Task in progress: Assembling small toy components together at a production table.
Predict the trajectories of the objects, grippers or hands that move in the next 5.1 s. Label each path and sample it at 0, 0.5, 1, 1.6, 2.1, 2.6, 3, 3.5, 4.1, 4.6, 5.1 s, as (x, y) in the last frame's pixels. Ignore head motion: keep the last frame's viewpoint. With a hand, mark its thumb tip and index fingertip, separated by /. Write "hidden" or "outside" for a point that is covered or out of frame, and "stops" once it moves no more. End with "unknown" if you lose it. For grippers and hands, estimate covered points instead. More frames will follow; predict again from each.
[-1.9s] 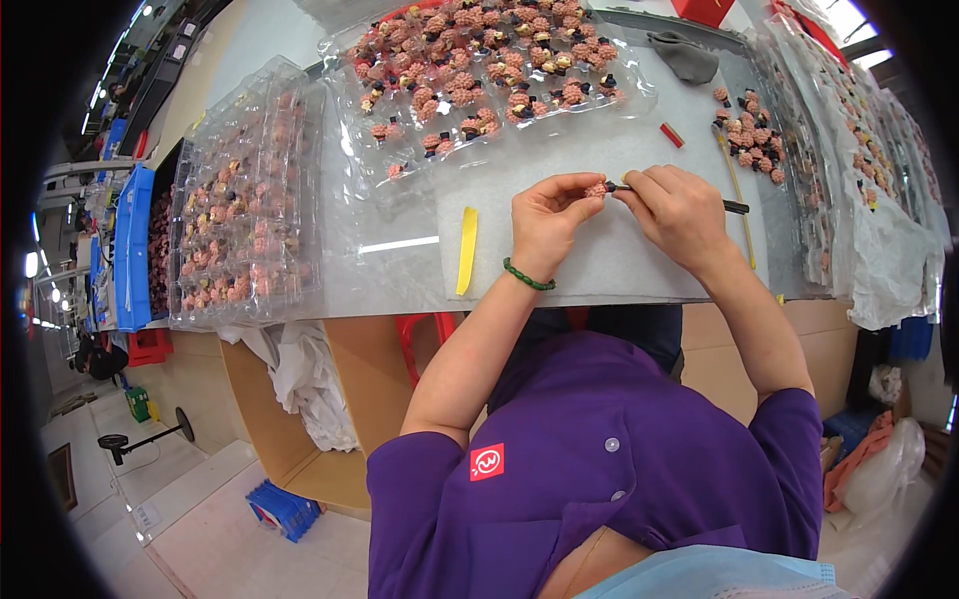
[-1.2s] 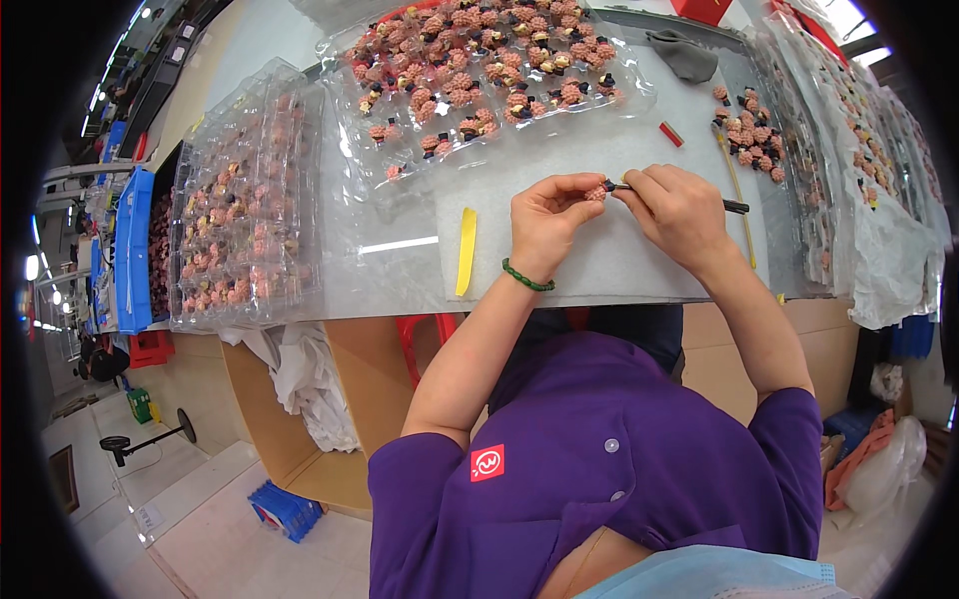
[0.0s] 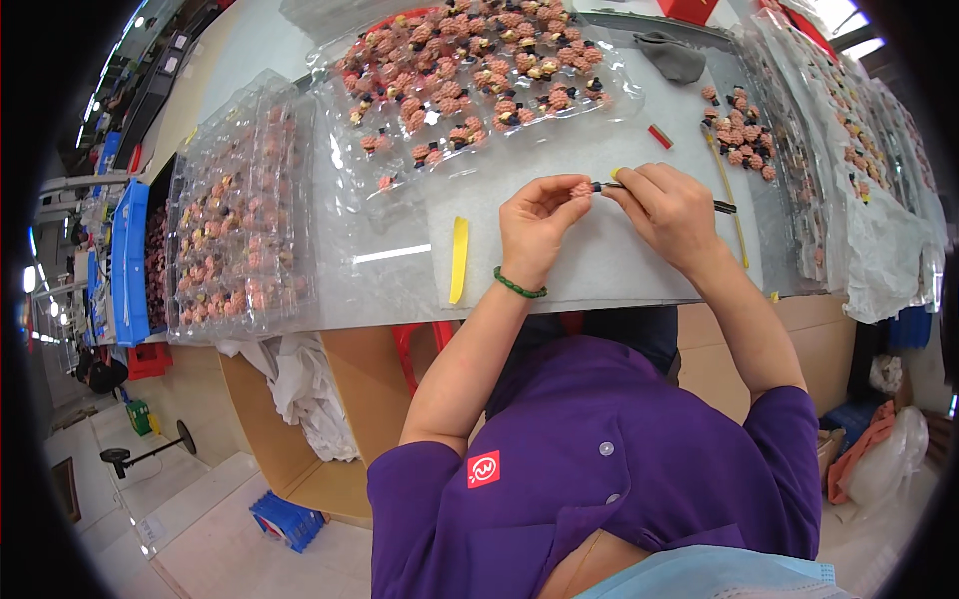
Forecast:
black craft knife: (668, 196) (649, 196) (649, 196) (649, 196) (649, 196) (649, 196) (649, 196) (643, 179) (623, 165) (665, 165) (661, 182)
thin wooden-handled brush: (728, 192) (724, 173) (721, 168) (692, 204) (652, 262) (687, 224) (718, 177) stops
left hand: (587, 203)/(583, 180) (576, 196)/(570, 172) (585, 202)/(578, 172) (575, 188)/(572, 169) (568, 184)/(569, 175) (569, 189)/(568, 174) (576, 191)/(574, 170) (575, 190)/(571, 169) (575, 200)/(573, 172) (573, 188)/(567, 164) (569, 191)/(565, 168)
right hand: (616, 192)/(624, 178) (721, 166)/(722, 152) (734, 146)/(730, 125) (622, 210)/(622, 207) (600, 237)/(604, 222) (670, 204)/(672, 196) (718, 176)/(707, 151) (655, 186)/(643, 163) (597, 174)/(596, 144) (627, 158)/(629, 137) (602, 191)/(606, 170)

